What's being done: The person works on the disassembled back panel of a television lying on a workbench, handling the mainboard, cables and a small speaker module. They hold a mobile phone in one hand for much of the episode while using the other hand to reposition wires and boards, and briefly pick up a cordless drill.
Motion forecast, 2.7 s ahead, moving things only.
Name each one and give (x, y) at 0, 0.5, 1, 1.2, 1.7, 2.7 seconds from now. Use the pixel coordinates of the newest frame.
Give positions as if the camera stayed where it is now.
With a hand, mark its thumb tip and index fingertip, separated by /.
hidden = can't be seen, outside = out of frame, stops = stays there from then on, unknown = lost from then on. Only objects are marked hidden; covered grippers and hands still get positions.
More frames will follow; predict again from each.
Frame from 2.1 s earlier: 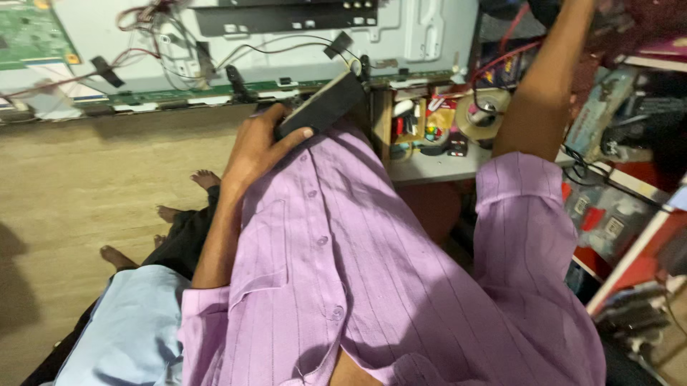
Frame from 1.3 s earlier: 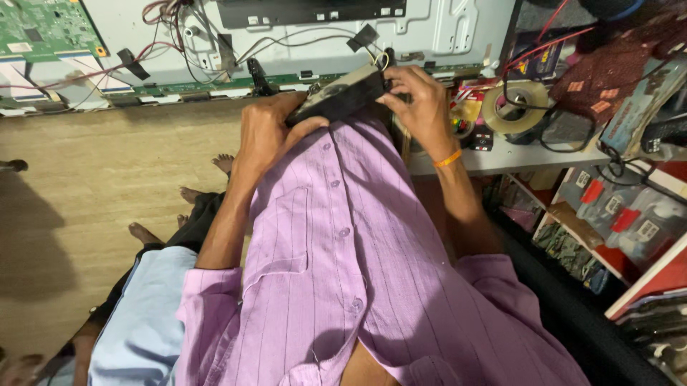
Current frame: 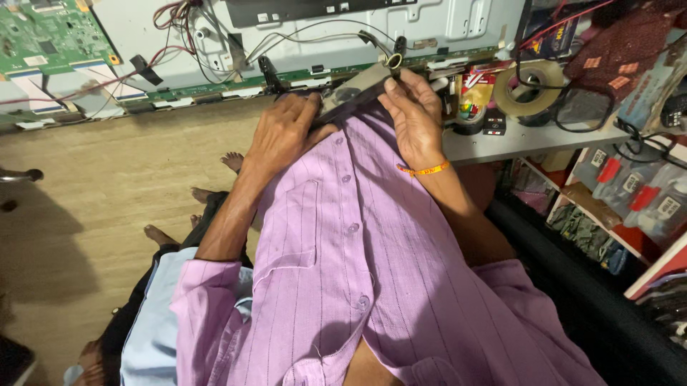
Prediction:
black speaker module: (352, 94) (357, 94) (351, 112) (345, 114) (276, 58) (425, 80)
left hand: (334, 130)/(316, 96) (332, 128)/(319, 98) (342, 131)/(331, 133) (331, 118)/(333, 136) (276, 103)/(266, 86) (307, 110)/(274, 90)
right hand: (393, 86)/(399, 71) (384, 96)/(397, 70) (388, 101)/(400, 65) (395, 92)/(398, 62) (428, 58)/(431, 43) (409, 108)/(398, 43)

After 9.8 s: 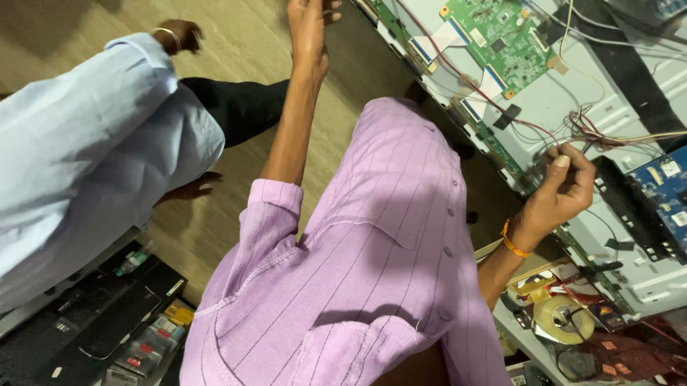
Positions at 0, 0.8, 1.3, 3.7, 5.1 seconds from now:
red and black wire bundle: (585, 129) (585, 129) hidden hidden (583, 100)
thin metal hand tool: (554, 152) (504, 153) (552, 153) hidden (544, 205)
left hand: outside (503, 128)/(516, 115) (545, 114)/(556, 113) (551, 112)/(569, 101) (544, 88)/(566, 61)
right hand: (563, 156)/(563, 150) (498, 153)/(511, 145) (531, 168)/(552, 163) (565, 101)/(559, 104) (531, 208)/(542, 206)

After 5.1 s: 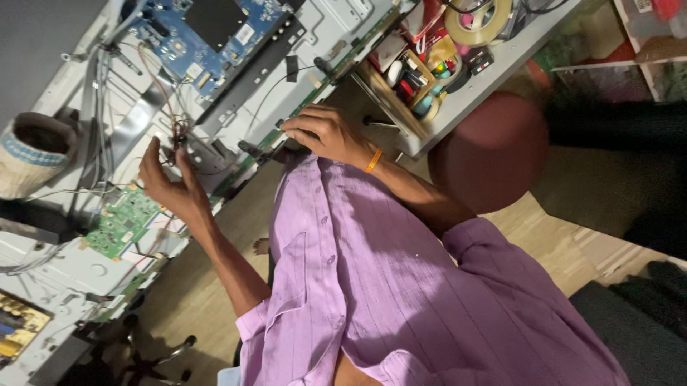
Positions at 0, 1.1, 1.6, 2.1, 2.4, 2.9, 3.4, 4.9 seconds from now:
thin metal hand tool: (283, 125) (343, 127) hidden hidden hidden hidden (291, 71) (224, 158)
left hand: (181, 151)/(157, 142) (240, 165)/(233, 161) (255, 168)/(251, 163) (257, 165)/(254, 162) (291, 155)/(282, 150) (299, 139)/(292, 137) (252, 176)/(245, 173) (205, 180)/(198, 177)
right hand: (289, 135)/(284, 128) (345, 128)/(343, 122) (383, 60)/(395, 48) (416, 57)/(426, 50) (385, 82)/(397, 64) (395, 22)/(393, 14) (292, 71)/(285, 70) (220, 163)/(212, 162)

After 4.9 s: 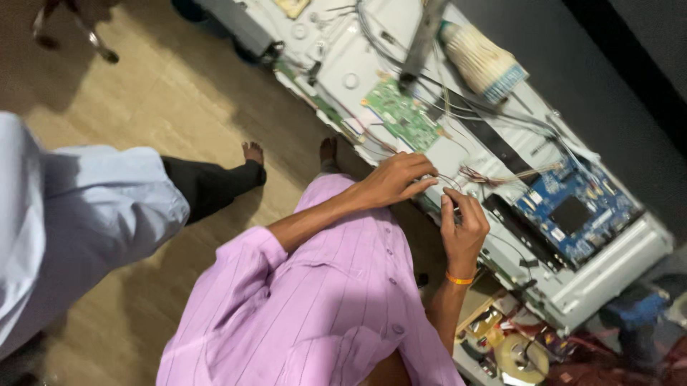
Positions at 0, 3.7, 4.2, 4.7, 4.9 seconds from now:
thin metal hand tool: (453, 202) (490, 183) (431, 156) (356, 121) (361, 110)
left hand: (433, 184)/(432, 175) (480, 149)/(484, 133) unknown
right hand: (446, 197)/(448, 190) (484, 177)/(488, 172) (479, 149)/(481, 141) (364, 129)/(363, 121) (358, 116)/(360, 99)

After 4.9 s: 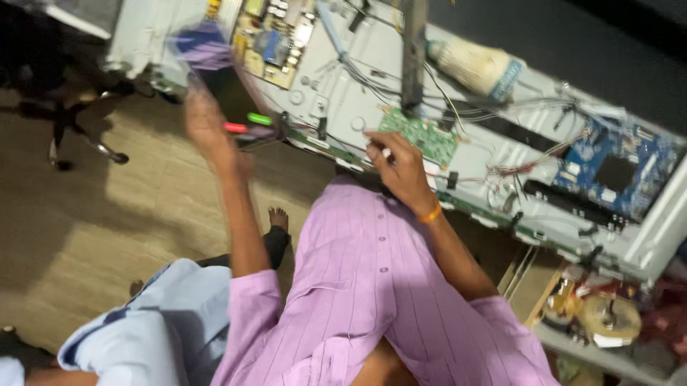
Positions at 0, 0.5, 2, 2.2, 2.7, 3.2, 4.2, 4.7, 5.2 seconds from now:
mobile phone: (228, 84) (505, 182) outside outside outside outside outside outside outside
red and black wire bundle: (510, 170) (510, 170) (510, 170) (510, 170) (510, 170) (510, 170) (519, 168) (503, 162) (505, 154)
thin metal hand tool: (376, 144) hidden hidden hidden hidden hidden (486, 172) stops
left hand: (196, 103)/(193, 86) (474, 161)/(487, 164) (515, 199)/(532, 170) (511, 195)/(529, 164) (513, 194)/(532, 167) (512, 191)/(522, 163) (487, 175)/(484, 143) (461, 151)/(465, 128) (481, 149)/(480, 141)
right hand: (375, 150)/(371, 134) (528, 213)/(493, 181) outside outside outside outside outside outside outside

